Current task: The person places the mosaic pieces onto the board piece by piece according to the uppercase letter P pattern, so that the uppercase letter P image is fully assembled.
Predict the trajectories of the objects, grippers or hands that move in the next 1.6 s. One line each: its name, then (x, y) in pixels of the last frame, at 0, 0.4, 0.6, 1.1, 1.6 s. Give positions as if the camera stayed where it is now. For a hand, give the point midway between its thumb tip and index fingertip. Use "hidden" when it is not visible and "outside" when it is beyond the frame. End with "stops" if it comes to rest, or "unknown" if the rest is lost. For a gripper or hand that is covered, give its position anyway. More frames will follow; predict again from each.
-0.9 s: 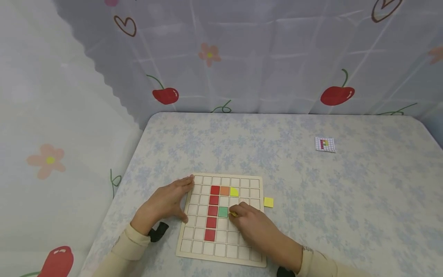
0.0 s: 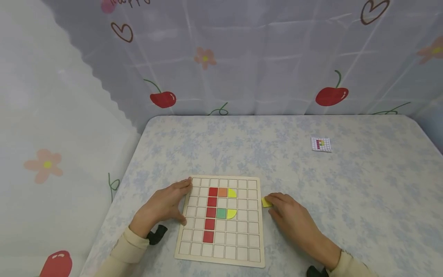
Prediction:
yellow square mosaic tile: (266, 202) (266, 202) (264, 198) (235, 204) (231, 203)
right hand: (270, 205) (269, 203) (265, 200) (238, 206) (233, 208)

